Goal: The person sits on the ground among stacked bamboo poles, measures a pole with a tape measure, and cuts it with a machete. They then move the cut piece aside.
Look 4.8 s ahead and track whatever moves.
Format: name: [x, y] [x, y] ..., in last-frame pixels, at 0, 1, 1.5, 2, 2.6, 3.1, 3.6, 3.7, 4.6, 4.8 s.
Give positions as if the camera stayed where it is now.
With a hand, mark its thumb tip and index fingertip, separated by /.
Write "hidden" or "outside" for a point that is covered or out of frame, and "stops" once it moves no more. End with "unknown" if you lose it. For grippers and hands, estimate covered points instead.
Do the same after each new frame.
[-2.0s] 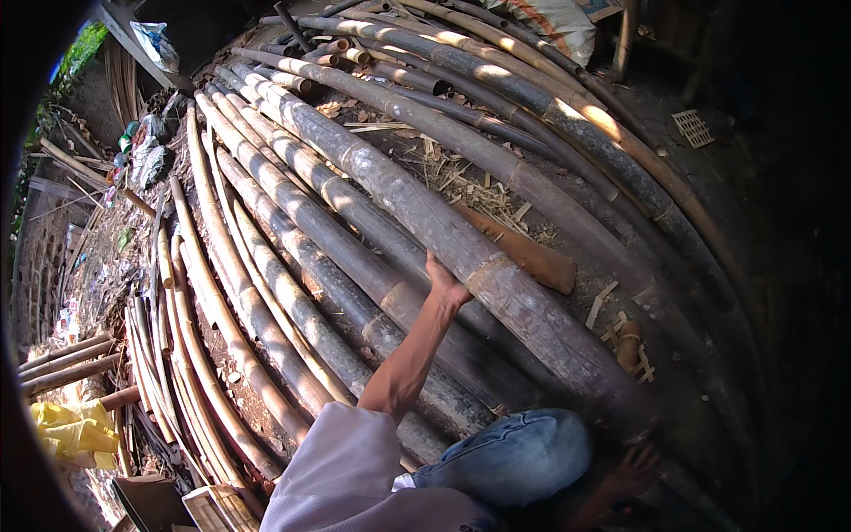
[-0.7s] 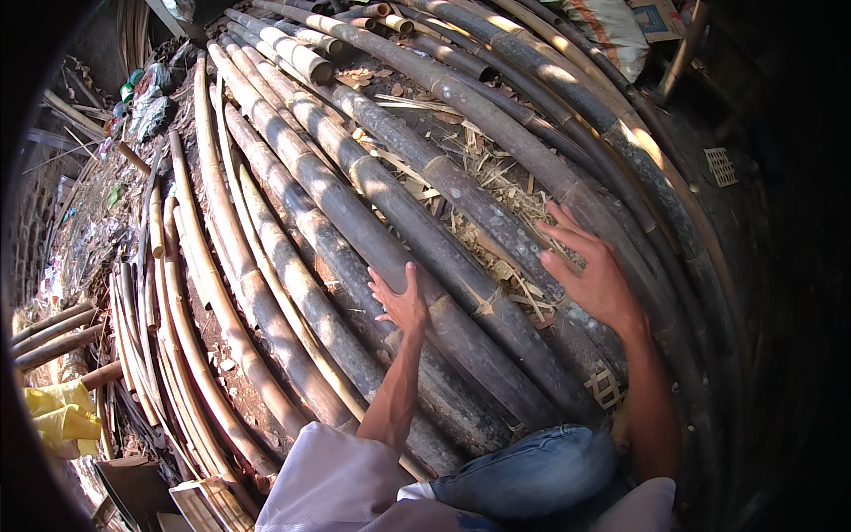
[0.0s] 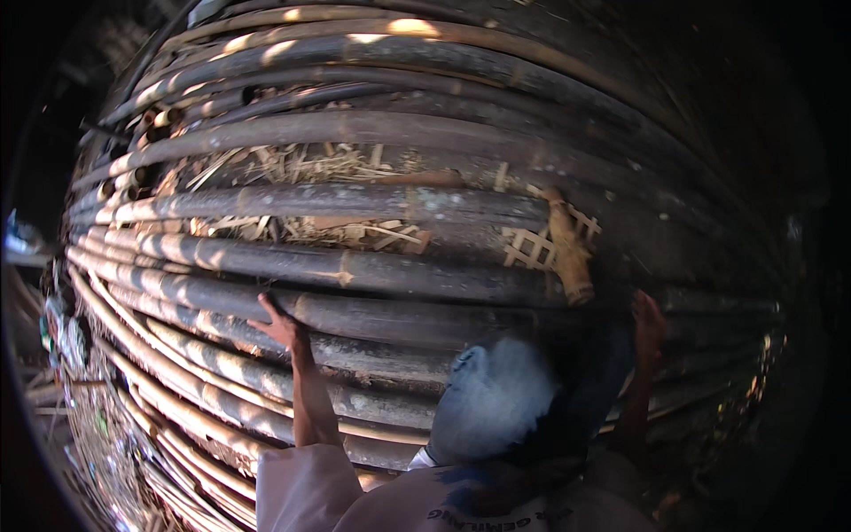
long thick gray bamboo pole: [312, 201] [287, 199] [291, 198] [267, 176] [279, 154] [291, 245] [329, 250] [372, 263] [396, 284] [439, 288]
left hand: [292, 294]/[260, 293] [462, 300]/[448, 283] [463, 303]/[447, 286] [458, 300]/[443, 286] [459, 293]/[444, 285] [243, 255]/[277, 219] [284, 272]/[314, 204] [322, 270]/[350, 217] [362, 272]/[389, 247] [420, 283]/[458, 258]
right hand: [652, 310]/[645, 297] [527, 226]/[552, 220] [547, 218]/[552, 227] [601, 188]/[599, 188] [687, 220]/[706, 197] [654, 289]/[642, 275] [744, 312]/[783, 253] [708, 330]/[743, 260] [659, 357]/[673, 303] [702, 365]/[721, 315]

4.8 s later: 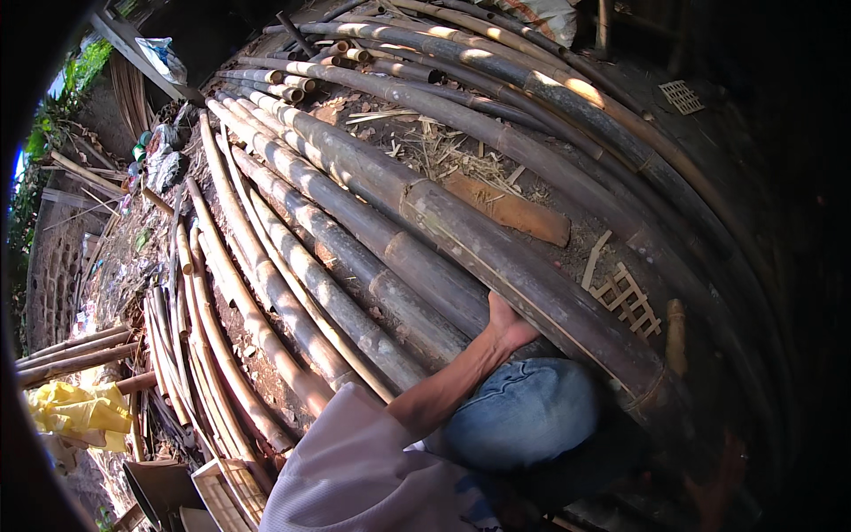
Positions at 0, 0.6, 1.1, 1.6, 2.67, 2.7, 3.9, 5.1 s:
long thick gray bamboo pole: [512, 273] [515, 284] [509, 280] [511, 313] [542, 303] [548, 306] [637, 302] [613, 296]
short tan bamboo piece: [675, 338] [675, 338] [675, 338] [675, 338] [675, 338] [675, 338] [675, 338] [650, 356]
left hand: [501, 259]/[538, 254] [481, 261]/[518, 252] [469, 252]/[503, 243] [464, 295]/[500, 287] [480, 251]/[510, 248] [488, 255]/[517, 253] [452, 158]/[490, 163] [542, 201]/[568, 205]
right hand: [687, 483]/[727, 437] [675, 490]/[716, 448] [695, 489]/[722, 458] [677, 492]/[700, 467] [639, 351]/[674, 298] [611, 328]/[646, 276] [692, 419]/[718, 386] [629, 385]/[636, 393]

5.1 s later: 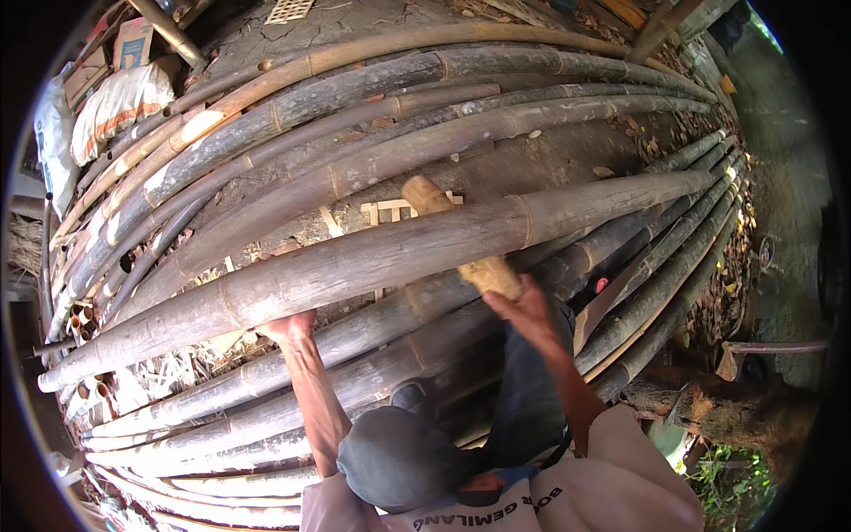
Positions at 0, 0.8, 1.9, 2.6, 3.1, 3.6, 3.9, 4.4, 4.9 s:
long thick gray bamboo pole: [379, 257] [392, 276] [461, 255] [456, 238] [479, 238] [485, 249] [451, 264] [445, 265] [419, 211]
short tan bamboo piece: [468, 258] [389, 217] [394, 213] [394, 207] [404, 204] [400, 208] [400, 212] [404, 208] [409, 241]
left hand: [240, 295]/[257, 264] [317, 287]/[330, 267] [251, 331]/[244, 287] [278, 357]/[268, 309] [365, 328]/[350, 274] [370, 343]/[363, 279] [248, 407]/[216, 360] [256, 393]/[235, 354] [272, 312]/[262, 261]
right hand: [485, 293]/[504, 277] [408, 288]/[425, 264] [401, 286]/[420, 253] [400, 283]/[441, 251] [403, 284]/[440, 254] [401, 288]/[423, 260] [404, 291]/[417, 266] [407, 284]/[423, 257] [402, 298]/[439, 270]

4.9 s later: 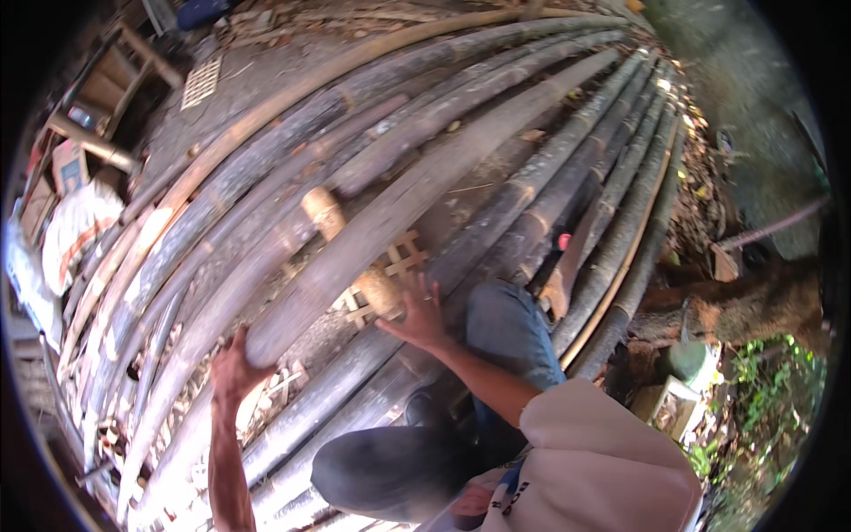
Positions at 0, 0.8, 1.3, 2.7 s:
long thick gray bamboo pole: [359, 243] [338, 280] [375, 245] [372, 245]
short tan bamboo piece: [364, 271] [356, 297] [353, 289] [359, 289]
left hand: [270, 374]/[246, 334] [312, 344]/[286, 302] [309, 348]/[273, 300] [309, 367]/[280, 353]
right hand: [380, 322]/[404, 286] [380, 327]/[394, 292] [384, 326]/[401, 288] [525, 307]/[542, 299]

